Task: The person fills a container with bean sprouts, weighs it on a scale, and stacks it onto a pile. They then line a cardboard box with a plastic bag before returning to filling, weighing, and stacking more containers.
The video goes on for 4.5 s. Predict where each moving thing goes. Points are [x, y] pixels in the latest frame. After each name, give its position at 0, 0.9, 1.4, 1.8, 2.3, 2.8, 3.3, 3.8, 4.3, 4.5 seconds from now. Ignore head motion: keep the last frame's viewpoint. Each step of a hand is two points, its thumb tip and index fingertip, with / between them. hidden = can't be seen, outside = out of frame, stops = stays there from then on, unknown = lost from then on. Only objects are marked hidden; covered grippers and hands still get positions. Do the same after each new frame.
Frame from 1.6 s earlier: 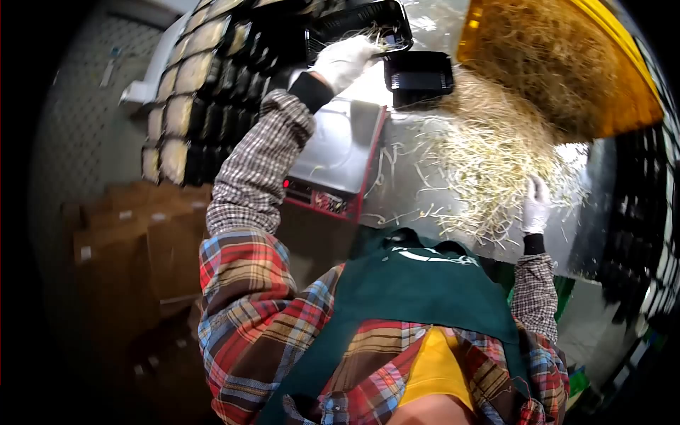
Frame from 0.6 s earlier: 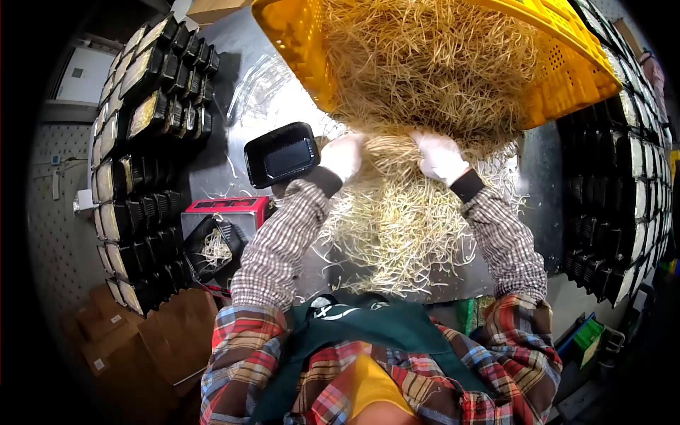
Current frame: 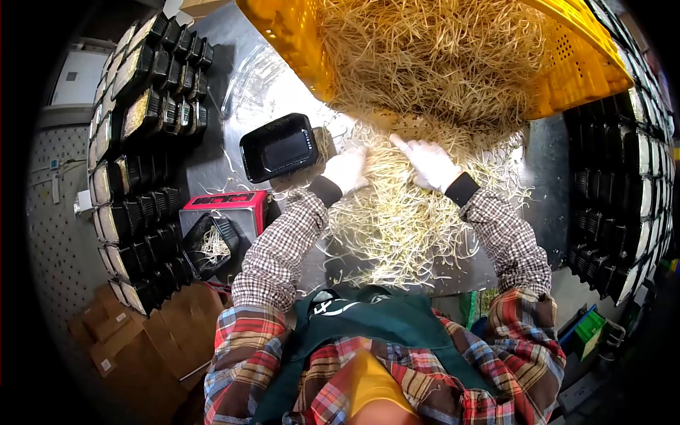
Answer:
bunch of bean sprouts: [387, 166] [399, 202] [354, 221] [351, 201] [360, 213] [377, 224] [338, 222] [359, 219] [357, 196] [329, 207]
left hand: [366, 186]/[363, 147] [349, 223]/[359, 182] [352, 233]/[341, 188] [342, 226]/[328, 168] [342, 232]/[338, 183] [342, 225]/[346, 213] [314, 205]/[308, 178] [351, 224]/[350, 206] [328, 241]/[328, 206] [316, 260]/[299, 233]
right hand: [422, 173]/[398, 141] [456, 200]/[450, 178] [376, 232]/[355, 191] [375, 225]/[354, 165] [389, 234]/[363, 176] [414, 214]/[404, 204] [365, 220]/[358, 192] [382, 210]/[374, 196] [379, 196]/[363, 177] [353, 220]/[341, 178]

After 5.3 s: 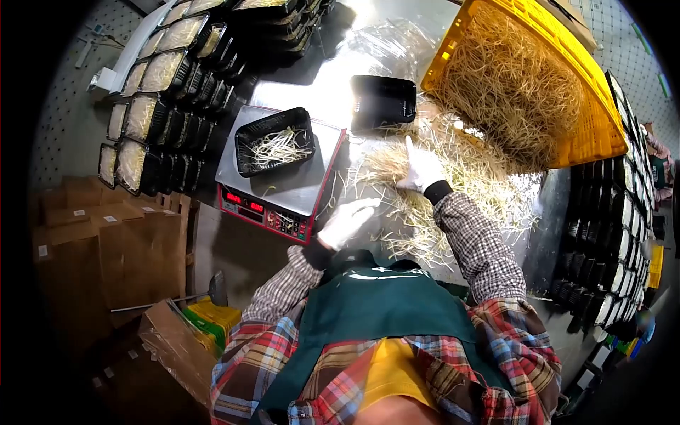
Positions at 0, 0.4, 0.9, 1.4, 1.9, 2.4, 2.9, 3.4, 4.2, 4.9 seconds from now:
black plastic tray: [274, 141] [274, 141] [343, 124] [304, 154] [281, 151] [275, 154] [295, 152] [287, 154] [294, 153] [293, 152]
bunch of bean sprouts: [387, 163] [404, 151] [459, 146] [295, 157] [281, 153] [269, 154] [306, 152] [301, 153] [306, 151] [293, 152]
left hand: [369, 209]/[375, 199] [241, 153]/[225, 146] [310, 119]/[316, 94] [286, 151]/[292, 126] [281, 167]/[277, 129] [245, 137]/[250, 116] [299, 164]/[292, 129] [290, 166]/[290, 133] [297, 164]/[295, 127] [240, 149]/[244, 124]
right hand: [398, 188]/[410, 139] [412, 173]/[426, 136] [460, 172]/[459, 145] [294, 156]/[284, 127] [286, 162]/[264, 134] [283, 164]/[261, 120] [327, 160]/[332, 140] [383, 138]/[381, 135] [324, 153]/[327, 138] [446, 143]/[440, 139]

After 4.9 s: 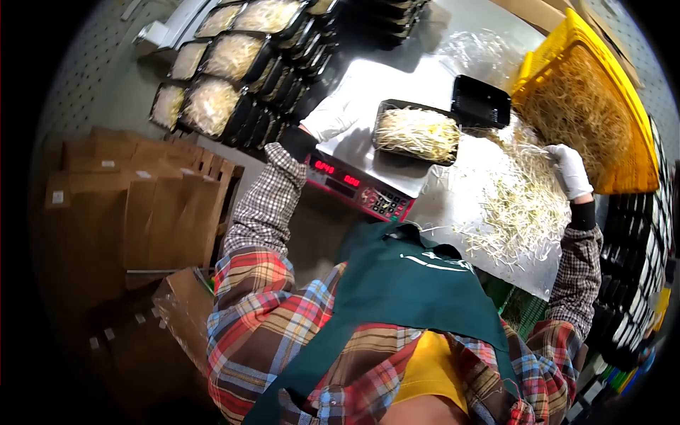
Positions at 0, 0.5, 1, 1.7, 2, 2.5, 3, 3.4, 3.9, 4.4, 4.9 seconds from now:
left hand: [359, 116]/[365, 92] [407, 122]/[399, 99] [422, 129]/[425, 115] [398, 123]/[403, 102] [393, 141]/[404, 101] [364, 144]/[368, 101] [381, 141]/[390, 98] [374, 131]/[365, 88] [410, 131]/[420, 117] [407, 136]/[414, 113] [410, 131]/[414, 107]
right hand: [549, 156]/[544, 152] [452, 144]/[445, 113] [470, 146]/[469, 137] [433, 152]/[437, 110] [425, 142]/[431, 108] [442, 164]/[460, 118] [377, 188]/[390, 168] [445, 200]/[450, 190] [460, 150]/[460, 142] [422, 149]/[435, 125] [447, 167]/[453, 145]

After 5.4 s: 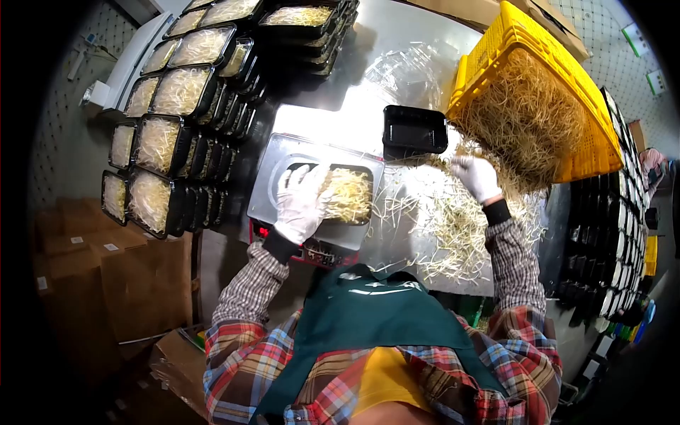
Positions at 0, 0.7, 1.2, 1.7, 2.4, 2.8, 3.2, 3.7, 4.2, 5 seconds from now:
black plastic tray: [330, 193] [328, 194] [328, 194] [328, 194] [331, 192] [329, 199] [327, 201] [298, 14] [291, 3] [287, 32]
bunch of bean sprouts: [342, 193] [329, 194] [329, 194] [329, 194] [332, 192] [328, 199] [327, 201] [298, 14] [290, 0] [287, 30]
clear plastic lid: hidden [392, 73] [363, 172] [329, 205] [331, 191] [328, 198] [326, 201] [298, 13] [290, 0] [288, 29]
left hand: [329, 192]/[326, 163] [229, 201]/[226, 185] [299, 196]/[290, 162] [305, 222]/[303, 203] [296, 163]/[293, 157] [297, 176]/[302, 166] [295, 217]/[292, 212] [282, 175]/[281, 161] [295, 179]/[294, 164] [264, 54]/[264, 60]
right hand: [450, 169]/[452, 164] [412, 77]/[402, 67] [402, 212]/[385, 187] [374, 208]/[370, 190] [364, 168]/[366, 165] [360, 173]/[362, 167] [362, 218]/[368, 215] [335, 41]/[338, 39] [372, 57]/[370, 54] [464, 218]/[466, 211]

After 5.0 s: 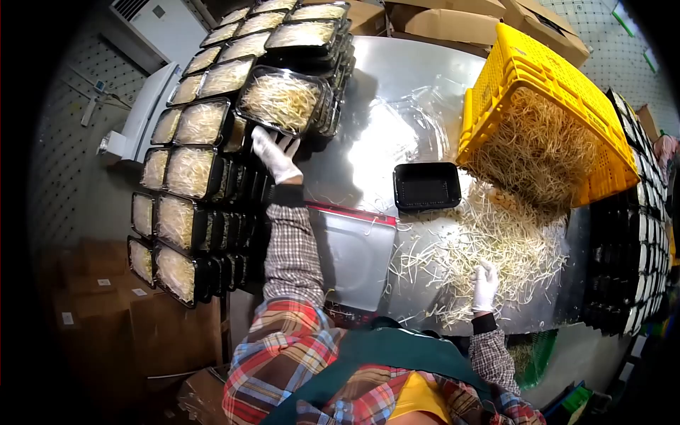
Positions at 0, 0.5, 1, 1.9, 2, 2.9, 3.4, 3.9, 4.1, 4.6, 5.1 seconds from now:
black plastic tray: [282, 102] [287, 67] [287, 63] [295, 72] [294, 71] [290, 66] [296, 76] stops
black plastic tray: [426, 186] [426, 186] [426, 186] [426, 186] [426, 186] [426, 186] [426, 186] [427, 180] [432, 175] [349, 241] [366, 251]
bunch of bean sprouts: [282, 101] [289, 64] [290, 59] [310, 70] [310, 68] [303, 63] [293, 72] stops
clear plastic lid: [282, 100] [287, 64] [287, 59] [297, 70] [296, 68] [293, 63] [293, 72] stops
left hand: [262, 132]/[265, 132] [282, 68]/[273, 71] [276, 60]/[269, 68] [302, 68]/[292, 45] [306, 67]/[291, 50] [301, 60]/[287, 48] [404, 176]/[413, 162] [418, 202]/[419, 198] [428, 197]/[427, 191] [348, 265]/[350, 259] [502, 203]/[524, 175]
right hand: [479, 268]/[481, 260] [449, 259]/[447, 251] [447, 268]/[446, 260] [440, 276]/[438, 268] [442, 277]/[440, 270] [446, 277]/[444, 271] [447, 274]/[452, 263] [455, 256]/[461, 242] [476, 263]/[485, 252] [492, 262]/[492, 253] [567, 184]/[574, 170]

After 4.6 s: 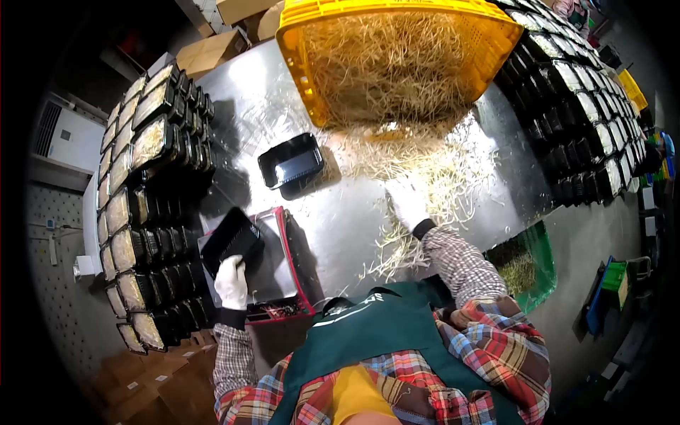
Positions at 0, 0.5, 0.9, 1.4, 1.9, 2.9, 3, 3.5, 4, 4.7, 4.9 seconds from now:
bunch of bean sprouts: hidden hidden [356, 55] [353, 63] [376, 50] [390, 192] [387, 183] [378, 185] [380, 194] [376, 183] [390, 182]
left hand: [241, 264]/[239, 258] [321, 139]/[321, 101] [322, 34]/[311, 19] [314, 32]/[306, 23] [345, 49]/[340, 36] [370, 209]/[372, 183] [367, 199]/[366, 175] [365, 207]/[355, 168] [376, 187]/[348, 158] [359, 200]/[351, 186] [368, 210]/[363, 195]
right hand: [394, 197]/[388, 187] [416, 77]/[415, 59] [388, 33]/[381, 24] [376, 32]/[372, 19] [388, 44]/[385, 21] [419, 196]/[399, 172] [415, 187]/[397, 161] [407, 194]/[381, 154] [384, 183]/[371, 140] [406, 172]/[388, 155] [423, 158]/[410, 144]

